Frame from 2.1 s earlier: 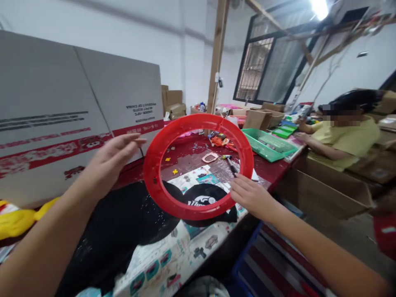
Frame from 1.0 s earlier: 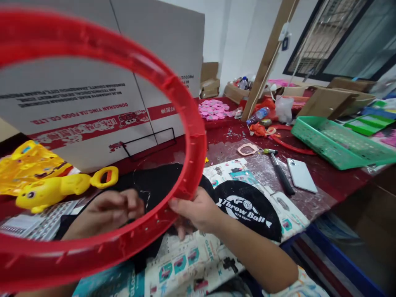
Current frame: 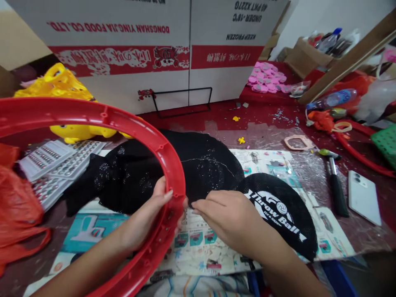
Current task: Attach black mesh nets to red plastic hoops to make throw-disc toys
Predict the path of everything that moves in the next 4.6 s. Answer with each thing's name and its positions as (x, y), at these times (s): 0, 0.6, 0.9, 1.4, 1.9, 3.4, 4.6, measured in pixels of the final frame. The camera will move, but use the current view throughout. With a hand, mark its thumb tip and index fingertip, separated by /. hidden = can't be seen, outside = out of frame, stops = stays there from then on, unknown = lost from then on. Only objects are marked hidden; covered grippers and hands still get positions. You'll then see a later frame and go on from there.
red plastic hoop: (139, 130) (151, 137) (150, 136) (147, 136) (144, 138) (153, 142) (155, 142)
thin silver wire: (198, 160) (164, 178) (162, 182) (159, 183) (158, 183) (141, 183) (142, 183)
left hand: (176, 189)/(177, 182) (183, 224)/(191, 197) (189, 247)/(190, 202) (194, 246)/(194, 207) (188, 250)/(193, 208) (192, 223)/(190, 201) (193, 227)/(198, 209)
right hand: (200, 209)/(197, 212) (184, 219)/(185, 223) (186, 222)/(182, 228) (185, 231)/(189, 243) (180, 227)/(189, 234) (186, 214)/(190, 220) (192, 209)/(192, 215)

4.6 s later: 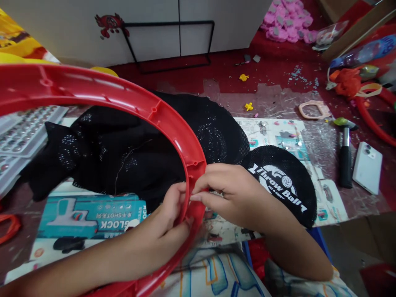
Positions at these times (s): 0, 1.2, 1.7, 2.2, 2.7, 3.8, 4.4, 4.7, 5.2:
red plastic hoop: (136, 101) (138, 115) (140, 107) (133, 117) (140, 115) (129, 116) (136, 121) (136, 122) (137, 124)
thin silver wire: (124, 160) (122, 166) (122, 169) (120, 170) (117, 171) (113, 171) (113, 174) (112, 174) (110, 174)
left hand: (197, 211)/(202, 190) (190, 211)/(194, 178) (196, 222)/(199, 180) (189, 204)/(187, 173) (197, 220)/(202, 195) (192, 202)/(192, 184) (187, 218)/(194, 203) (188, 220)/(198, 195) (194, 205)/(199, 182)
right hand: (195, 191)/(195, 198) (200, 190)/(197, 192) (199, 184)/(197, 187) (196, 190)/(199, 193) (194, 185)/(194, 189) (193, 192)/(191, 195) (190, 191)/(193, 193) (193, 193)/(190, 197) (190, 190)/(194, 194)

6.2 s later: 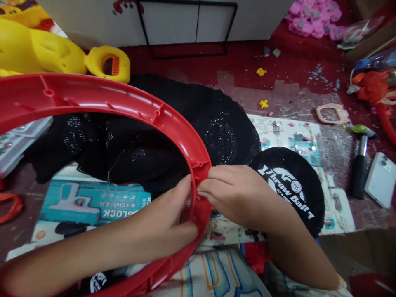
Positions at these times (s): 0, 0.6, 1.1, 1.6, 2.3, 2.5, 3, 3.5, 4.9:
red plastic hoop: (142, 105) (142, 111) (140, 109) (141, 104) (143, 113) (143, 114) (142, 113) (140, 104) (141, 115)
left hand: (194, 219)/(212, 179) (194, 202)/(200, 182) (197, 208)/(204, 191) (205, 211)/(210, 188) (192, 213)/(197, 188) (196, 215)/(200, 191) (205, 197)/(206, 178) (194, 204)/(201, 186) (192, 202)/(195, 186)
right hand: (206, 189)/(208, 196) (204, 185)/(206, 187) (206, 178)/(203, 182) (205, 177)/(200, 181) (207, 183)/(204, 189) (205, 178)/(200, 184) (202, 184)/(203, 187) (210, 187)/(211, 194) (204, 186)/(202, 189)

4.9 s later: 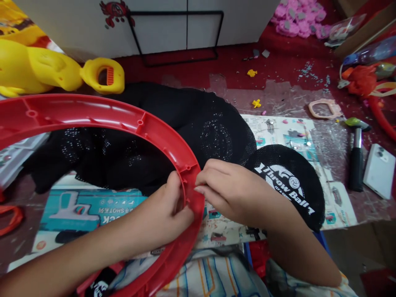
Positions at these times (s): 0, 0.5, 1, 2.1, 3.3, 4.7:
red plastic hoop: (135, 120) (144, 118) (136, 119) (150, 126) (161, 132) (147, 129)
left hand: (190, 203)/(192, 187) (208, 203)/(207, 186) (187, 194)/(187, 178) (201, 193)/(203, 186) (198, 221)/(211, 200) (189, 213)/(199, 187)
right hand: (199, 186)/(198, 189) (202, 173)/(197, 179) (202, 177)/(198, 178) (198, 187)/(199, 193) (206, 189)/(206, 196) (199, 185)/(198, 193)

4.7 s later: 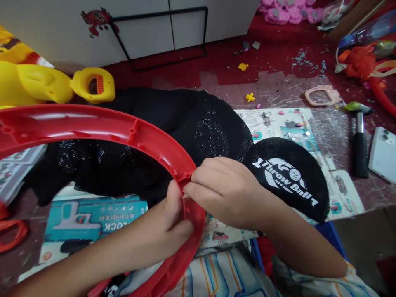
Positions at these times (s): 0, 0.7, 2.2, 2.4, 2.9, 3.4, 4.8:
red plastic hoop: (136, 134) (133, 130) (123, 130) (122, 128) (133, 128) (131, 135) (158, 150)
left hand: (188, 214)/(196, 187) (198, 206)/(198, 191) (195, 211)/(201, 189) (198, 210)/(201, 194) (200, 219)/(206, 204) (197, 232)/(203, 205) (206, 208)/(204, 191)
right hand: (192, 185)/(194, 193) (190, 182)/(188, 184) (197, 185)/(199, 191) (197, 187)/(198, 195) (197, 179)/(210, 196) (192, 193)/(199, 197) (204, 198)/(215, 208)

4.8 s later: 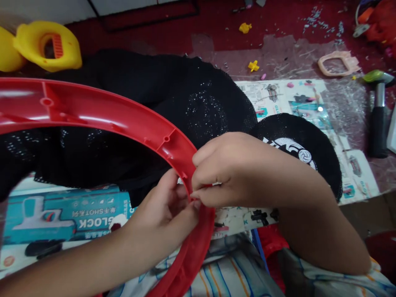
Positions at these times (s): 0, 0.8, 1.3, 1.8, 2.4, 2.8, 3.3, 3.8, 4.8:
red plastic hoop: (136, 123) (138, 123) (134, 124) (109, 105) (86, 73) (100, 86) (106, 94) (112, 95) (96, 99)
left hand: (205, 196)/(202, 177) (206, 207)/(209, 178) (197, 192)/(198, 176) unknown
right hand: (202, 185)/(215, 196) (205, 186)/(213, 203) (201, 171)/(214, 184) (191, 158)/(189, 177) (181, 175)/(182, 179) (181, 178)/(184, 183) (192, 174)/(199, 184) (191, 170)/(198, 181) (184, 169)/(187, 177)

